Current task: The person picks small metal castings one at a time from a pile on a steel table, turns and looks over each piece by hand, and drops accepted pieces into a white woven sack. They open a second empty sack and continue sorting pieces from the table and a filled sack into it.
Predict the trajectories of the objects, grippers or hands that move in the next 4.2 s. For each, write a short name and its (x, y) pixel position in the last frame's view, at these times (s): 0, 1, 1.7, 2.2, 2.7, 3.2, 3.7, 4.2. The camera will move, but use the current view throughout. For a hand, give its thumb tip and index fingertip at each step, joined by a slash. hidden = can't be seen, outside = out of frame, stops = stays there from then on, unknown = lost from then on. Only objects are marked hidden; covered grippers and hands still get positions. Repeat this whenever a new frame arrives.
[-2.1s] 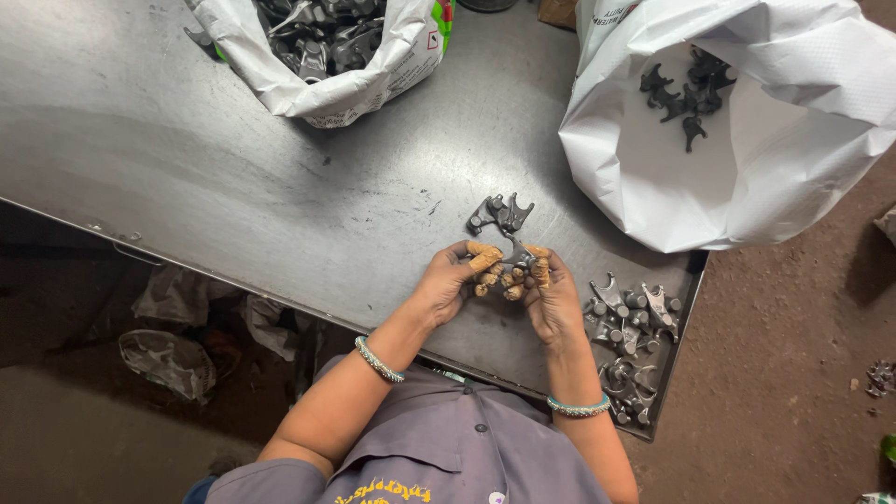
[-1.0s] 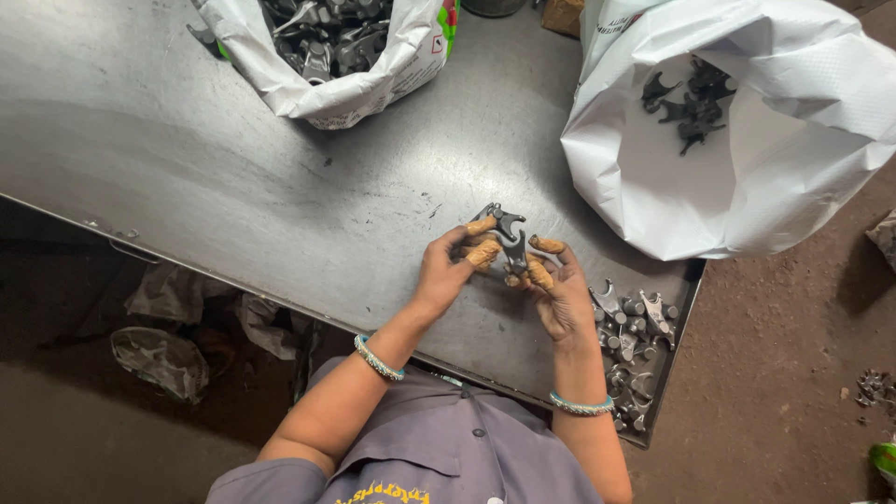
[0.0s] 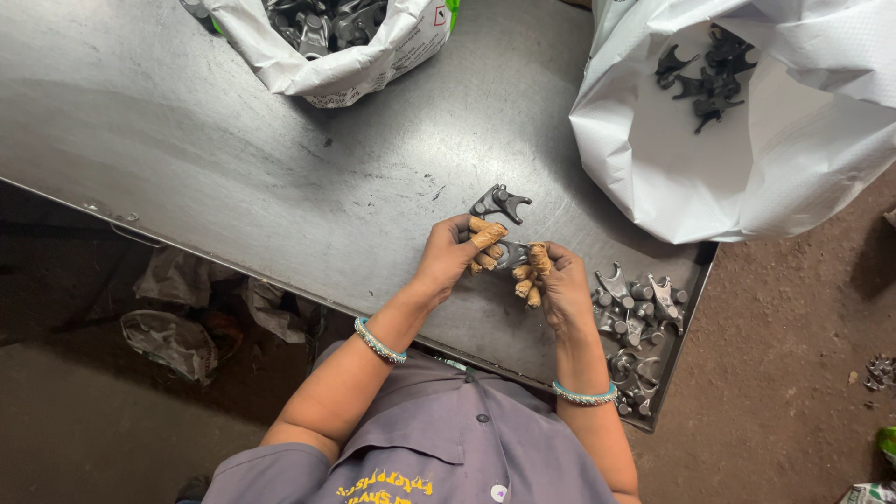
forked metal casting: (511, 204) (511, 204) (507, 197) (529, 235) (517, 249) (520, 251) (577, 185) (646, 106)
forked metal casting: (489, 202) (489, 202) (483, 208) (500, 196) (503, 195) (503, 195) (489, 197) (514, 239)
left hand: (494, 234)/(496, 232) (472, 241)/(463, 214) (476, 225)/(473, 196) (484, 220)/(486, 195) (487, 240)/(492, 238) (485, 229)/(490, 226) (467, 220)/(472, 209) (486, 226)/(493, 217)
right hand: (535, 249)/(525, 253) (768, 353)/(774, 368) (495, 213)/(507, 176) (542, 248)/(559, 209) (532, 260)/(520, 244) (533, 266)/(524, 249) (507, 209)/(493, 183) (538, 249)/(546, 217)

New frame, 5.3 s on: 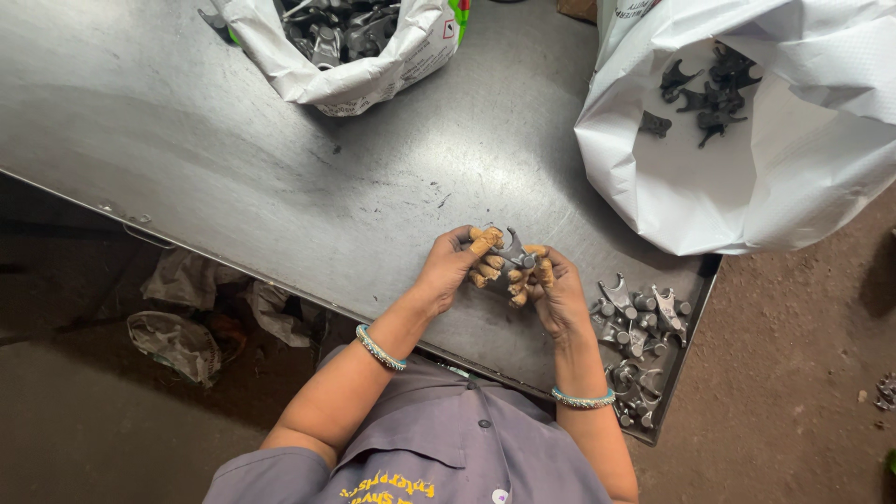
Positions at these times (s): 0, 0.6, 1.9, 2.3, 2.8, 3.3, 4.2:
forked metal casting: hidden hidden (500, 201) (498, 219) (480, 217) (474, 205) (463, 201)
forked metal casting: hidden hidden hidden (206, 75) (206, 75) (206, 75) (357, 152)
left hand: (490, 239)/(494, 243) (518, 307)/(513, 289) (518, 304)/(521, 285) (474, 275)/(474, 260) (154, 158)/(77, 108) (172, 69)/outside (336, 156)/(346, 129)
right hand: (536, 261)/(524, 254) (582, 215)/(579, 201) (498, 188)/(497, 169) (463, 241)/(484, 186) (471, 229)/(475, 194) (466, 215)/(470, 189) (461, 207)/(461, 184)

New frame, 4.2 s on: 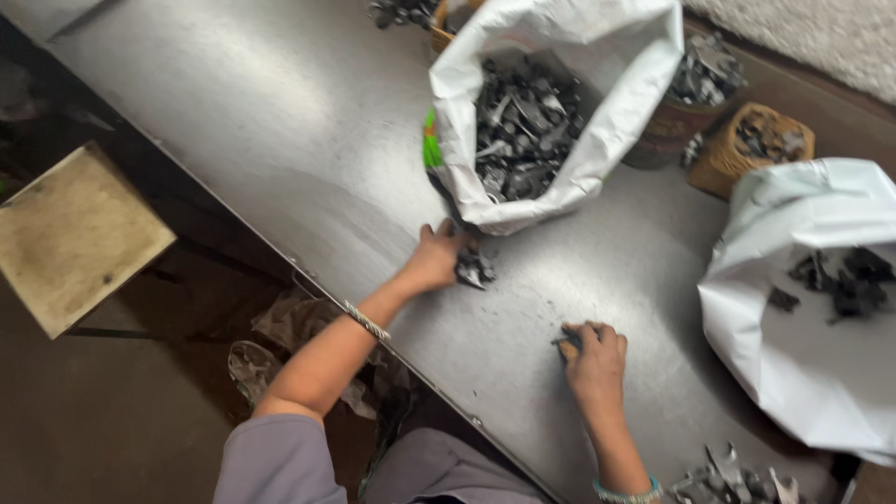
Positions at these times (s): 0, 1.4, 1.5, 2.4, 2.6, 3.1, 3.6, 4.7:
forked metal casting: (568, 340) (606, 435) (612, 430) hidden hidden hidden hidden hidden
forked metal casting: hidden (629, 405) (629, 405) (629, 405) (623, 412) (627, 437) (631, 433) hidden
forked metal casting: hidden (620, 406) (620, 406) (620, 406) (620, 406) (620, 406) (620, 406) (634, 418)
forked metal casting: (570, 308) (570, 308) (570, 308) (570, 308) (570, 308) (570, 308) (570, 308) (614, 352)
forked metal casting: (476, 269) (673, 391) stops
left hand: (457, 268)/(472, 248) (588, 404)/(595, 379) (593, 415)/(601, 388) (577, 402)/(580, 364) (569, 394)/(574, 365) (585, 416)/(604, 397) (598, 417)/(600, 417) (576, 371)/(593, 346)
right hand: (564, 346)/(569, 324) (606, 451)/(624, 436) (626, 440)/(632, 433) (714, 410)/(747, 380) (622, 428)/(636, 392) (636, 460)/(655, 427) (635, 444)/(632, 420) (630, 436)/(655, 408)

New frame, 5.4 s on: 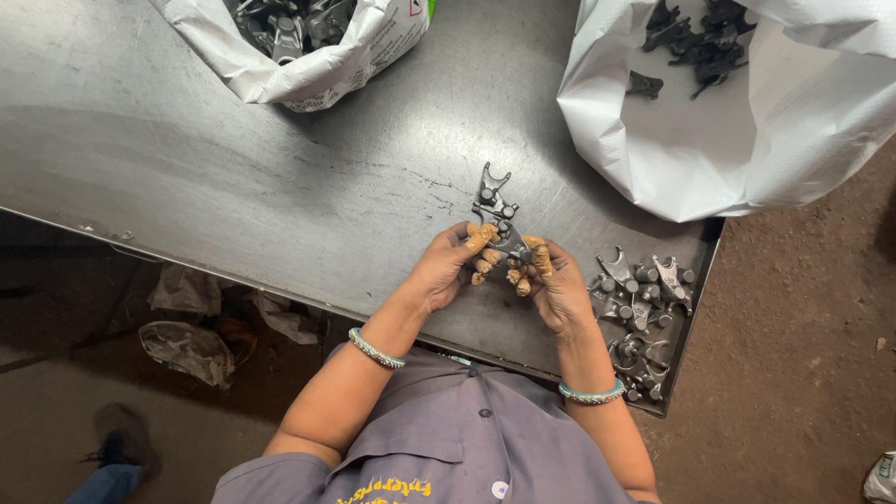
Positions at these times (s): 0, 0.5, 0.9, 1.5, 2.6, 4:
forked metal casting: (491, 183) (491, 183) (491, 183) (491, 183) (533, 246) hidden
forked metal casting: (498, 207) (498, 207) (498, 207) (498, 207) (498, 207) (548, 224)
forked metal casting: (489, 221) (489, 221) (489, 221) (489, 221) (483, 236) (505, 234)
left hand: (485, 234)/(486, 236) (489, 242)/(488, 237) (487, 249)/(487, 233) (481, 244)/(479, 189) (506, 252)/(512, 226) (511, 251)/(507, 220)
right hand: (533, 251)/(522, 242) (525, 268)/(527, 244) (521, 273)/(532, 236) (582, 181)/(613, 143) (560, 246)/(544, 244) (575, 232)/(589, 207)

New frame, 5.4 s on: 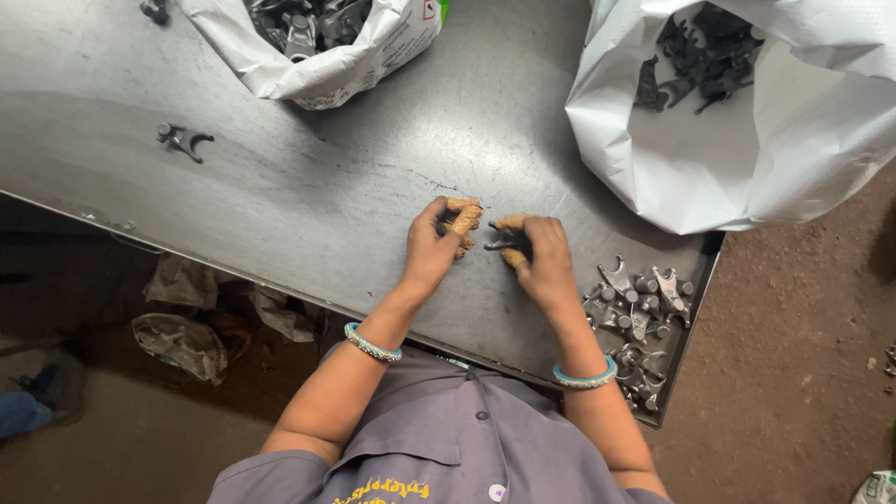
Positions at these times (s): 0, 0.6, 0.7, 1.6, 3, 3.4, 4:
forked metal casting: (505, 242) (517, 254) (517, 251) (515, 256) (703, 419) hidden hidden
forked metal casting: (185, 139) (185, 139) (185, 139) (185, 139) hidden (179, 148) (393, 189)
left hand: (463, 224)/(469, 206) (497, 239)/(497, 232) (495, 239)/(495, 231) (489, 244)/(489, 238) unknown
right hand: (506, 256)/(515, 223) (542, 243)/(523, 240) (540, 241)/(521, 241) (532, 246)/(524, 260) (716, 414)/(713, 420) outside (573, 223)/(587, 205)

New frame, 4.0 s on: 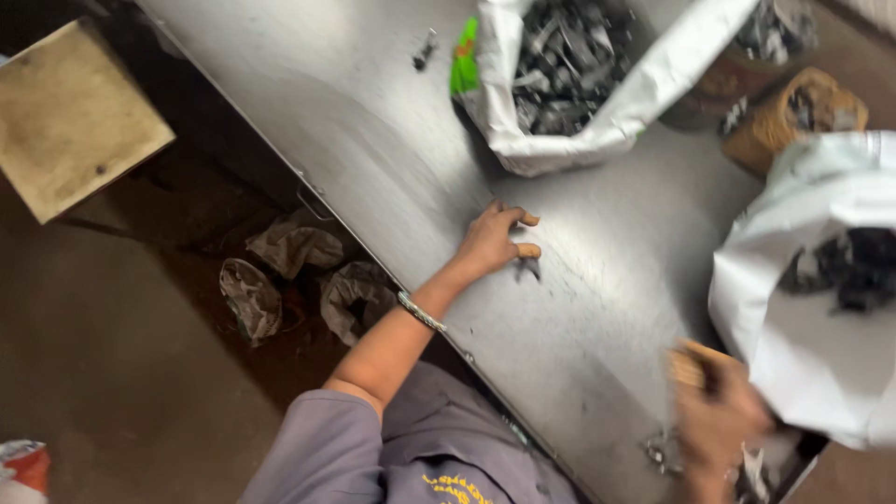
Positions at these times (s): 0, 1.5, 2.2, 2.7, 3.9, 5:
forked metal casting: (528, 262) (590, 351) (614, 363) (638, 385) (696, 398) hidden
forked metal casting: (424, 50) hidden (612, 320) (617, 322) (617, 322) (612, 340)
left hand: (531, 245)/(525, 216) (539, 249)/(542, 244) (597, 315)/(603, 304) (608, 378)/(617, 360) (598, 408)/(601, 387) (577, 342)/(580, 327)
right hand: (678, 365)/(698, 355) (586, 362)/(590, 334) (598, 375)/(628, 360) (652, 396)/(630, 375) (684, 406)/(693, 383) (620, 352)/(617, 325)

